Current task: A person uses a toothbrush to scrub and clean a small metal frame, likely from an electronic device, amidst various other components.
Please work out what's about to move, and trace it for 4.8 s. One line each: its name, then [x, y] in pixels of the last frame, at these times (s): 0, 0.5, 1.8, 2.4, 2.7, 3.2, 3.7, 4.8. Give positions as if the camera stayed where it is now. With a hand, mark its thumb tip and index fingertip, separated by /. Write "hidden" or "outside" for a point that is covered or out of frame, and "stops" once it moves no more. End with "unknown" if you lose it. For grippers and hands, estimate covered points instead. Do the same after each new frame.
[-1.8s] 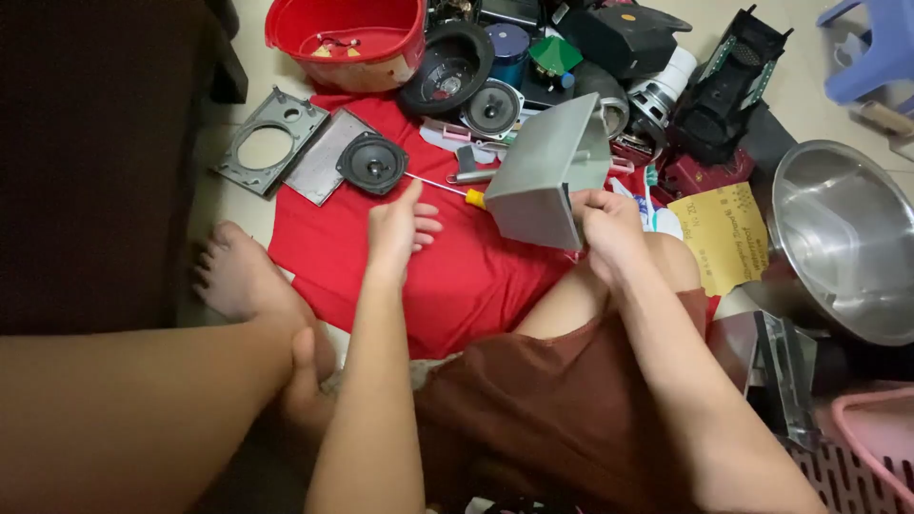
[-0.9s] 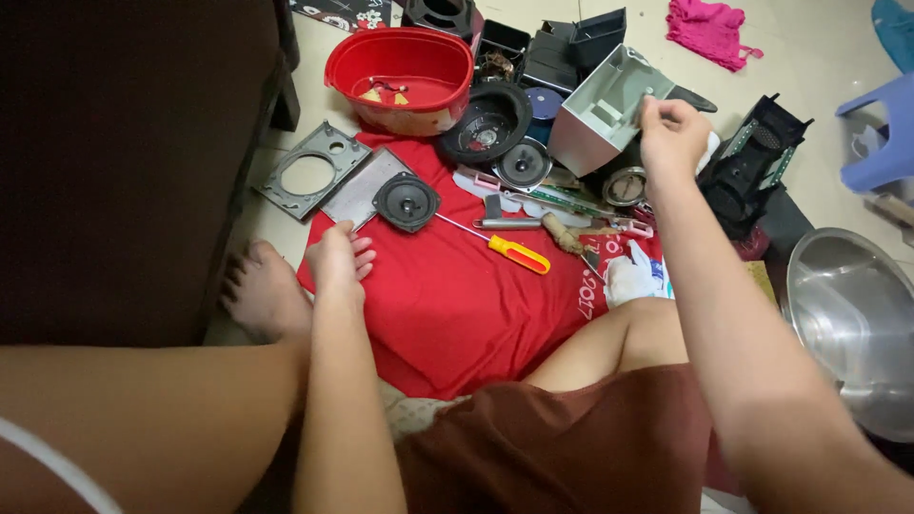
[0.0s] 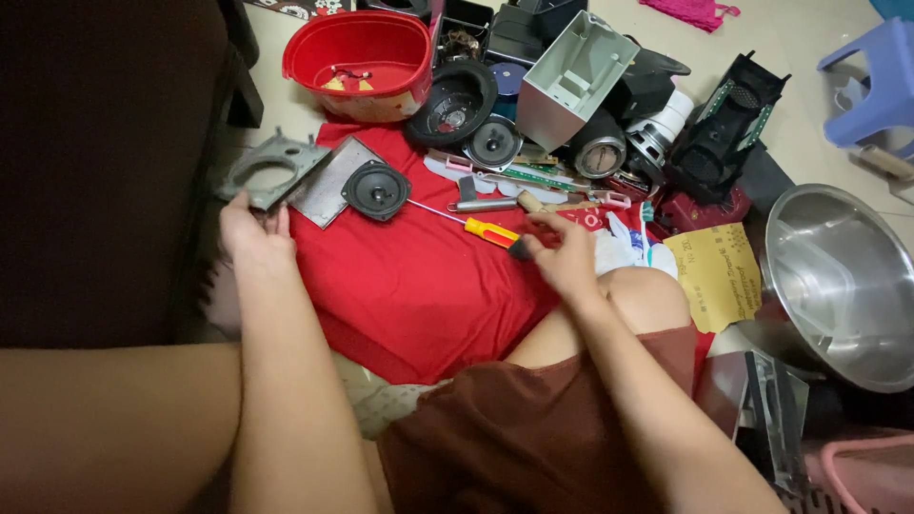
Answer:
gray frame plate with round hole: [271, 170] [283, 157] [632, 264] [519, 250] [421, 259] [424, 262] stops
white and teal toothbrush: [646, 234] [646, 234] [817, 248] [766, 203] [514, 215] [456, 224] [464, 217] [448, 242]
left hand: [242, 182]/[246, 196] [241, 170]/[264, 177] [580, 236]/[584, 270] [465, 255]/[469, 255] [388, 280]/[382, 277] [383, 279]/[379, 265] [385, 278]/[382, 265] [364, 287]/[369, 271]
right hand: [523, 240]/[523, 217] [659, 257]/[662, 258] [811, 272]/[822, 275] [763, 244]/[768, 234] [533, 206]/[543, 207] [483, 201]/[477, 209] [495, 200]/[487, 203] [470, 221]/[469, 226]

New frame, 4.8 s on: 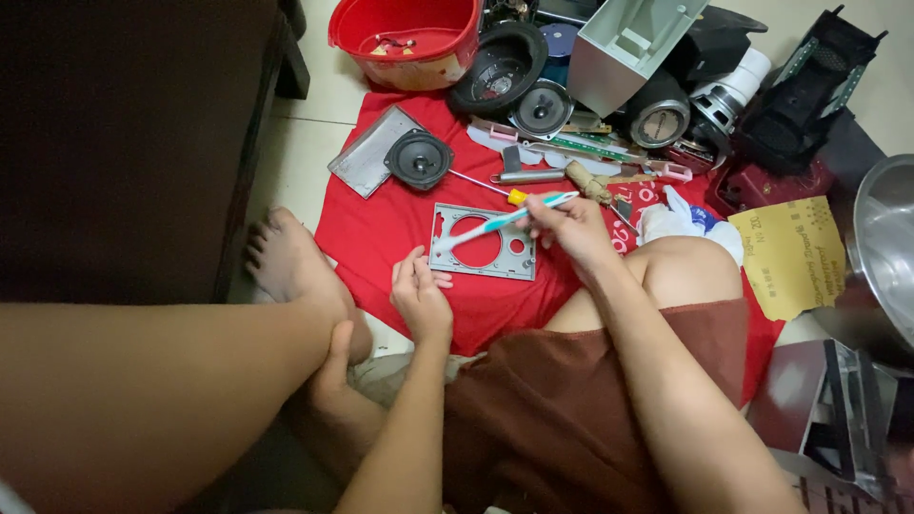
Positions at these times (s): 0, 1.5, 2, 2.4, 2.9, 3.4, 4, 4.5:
gray frame plate with round hole: [483, 241] [457, 243] stops
white and teal toothbrush: [504, 220] [543, 228] [564, 227] [567, 204] [567, 218] [572, 216] [567, 226] [574, 218]
left hand: [417, 262]/[422, 247] [405, 245]/[402, 255] stops
right hand: [528, 199]/[525, 205] [568, 205]/[573, 213] [592, 201]/[592, 207] [595, 189]/[590, 195] [600, 190]/[596, 202] [611, 188]/[603, 201] [597, 189]/[594, 204] [603, 186]/[598, 204]

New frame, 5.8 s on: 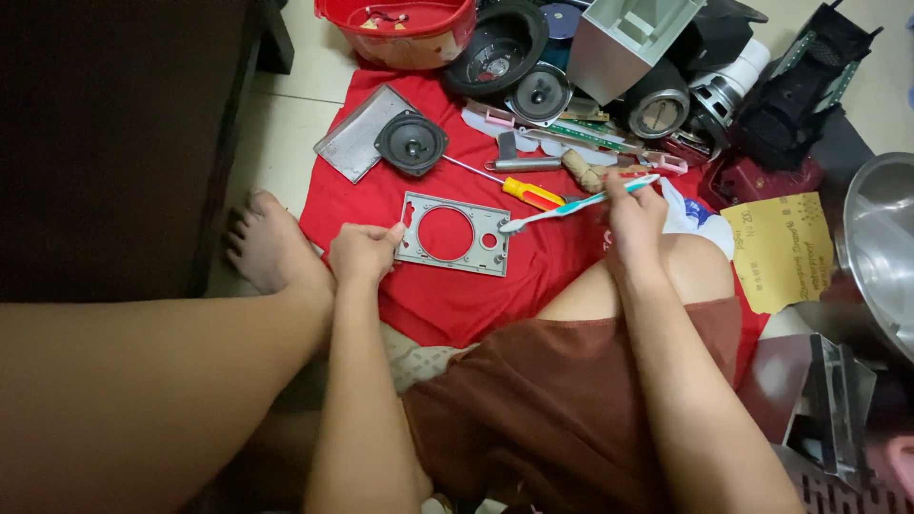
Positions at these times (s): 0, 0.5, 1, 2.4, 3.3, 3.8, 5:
white and teal toothbrush: [578, 204] [566, 203] [558, 205] [549, 199] [528, 202] [524, 205] [587, 201]
left hand: [400, 230]/[394, 238] [400, 231]/[394, 240] [399, 230]/[391, 238] [402, 233]/[395, 245] [402, 248]/[394, 269] stops
right hand: [614, 173]/[605, 191] [599, 173]/[592, 187] [592, 178]/[584, 190] [567, 179]/[562, 191] [545, 183]/[542, 197] [539, 188]/[542, 199] [624, 172]/[633, 179]

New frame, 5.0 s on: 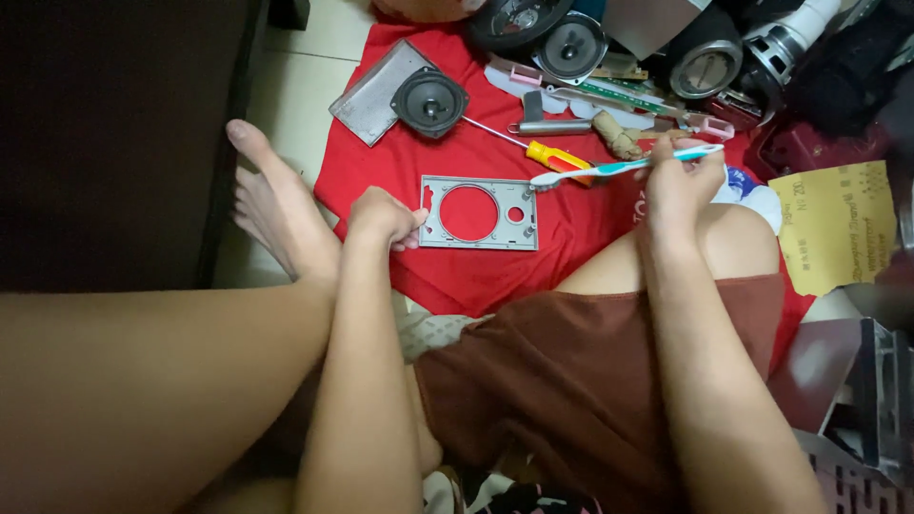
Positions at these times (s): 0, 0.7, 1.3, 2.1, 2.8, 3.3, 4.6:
white and teal toothbrush: [624, 166] [610, 173] [604, 184] [604, 181] [600, 181] [605, 181] [550, 207]
right hand: [669, 133]/[679, 141] [638, 136]/[644, 135] [639, 146]/[640, 145] [636, 145]/[636, 145] [632, 135]/[632, 139] [639, 139]/[640, 142] [567, 181]/[568, 184]

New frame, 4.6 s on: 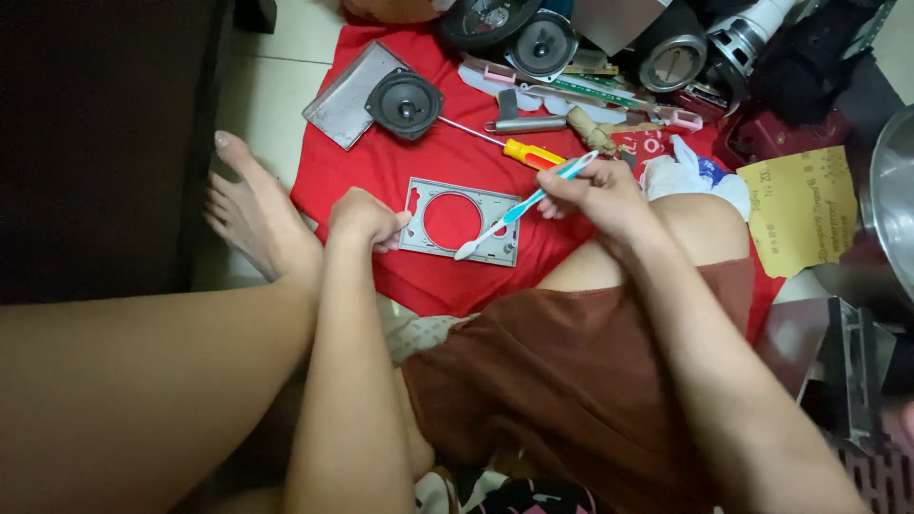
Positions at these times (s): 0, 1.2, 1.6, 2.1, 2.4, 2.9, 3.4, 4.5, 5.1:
gray frame plate with round hole: [461, 221] [459, 218] [458, 218] [459, 217] [460, 219] [462, 223] [461, 220] [491, 192] [446, 202]
white and teal toothbrush: [526, 204] [526, 203] [495, 209] [487, 177] [525, 172] [557, 178] [578, 180] [625, 129] [532, 157]
left hand: [408, 218]/[394, 238] [404, 216]/[392, 232] [405, 216]/[393, 233] [386, 185]/[397, 224] [405, 220]/[392, 230] [409, 222]/[395, 237] [407, 218]/[393, 234] [433, 188]/[440, 163] [367, 201]/[374, 174]
right hand: [542, 178]/[543, 181] [546, 173]/[547, 177] [513, 189]/[512, 187] [510, 174]/[508, 164] [552, 158]/[550, 160] [585, 160]/[582, 162] [604, 164]/[597, 165] [687, 132]/[669, 143] [567, 164]/[573, 160]

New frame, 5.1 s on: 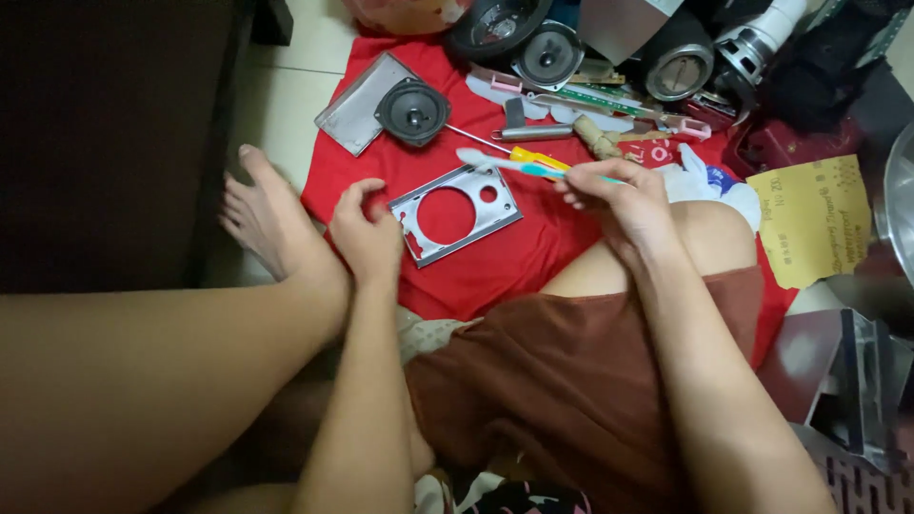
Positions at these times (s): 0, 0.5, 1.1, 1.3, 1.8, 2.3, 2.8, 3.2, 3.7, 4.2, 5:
white and teal toothbrush: [537, 168] [546, 172] [511, 195] [511, 196] [527, 179] [551, 162] [562, 148] [526, 193] [539, 195] [562, 169] [545, 169]
left hand: [379, 213]/[385, 186] [473, 241]/[396, 188] stops
right hand: [571, 175]/[577, 171] [575, 185]/[566, 176] [528, 193]/[535, 199] [525, 193]/[535, 201] [545, 181]/[556, 189] [568, 170]/[578, 174] [573, 152]/[583, 159] [541, 191]/[551, 197] [556, 197]/[565, 190] [573, 171]/[593, 176] [555, 171]/[576, 177]

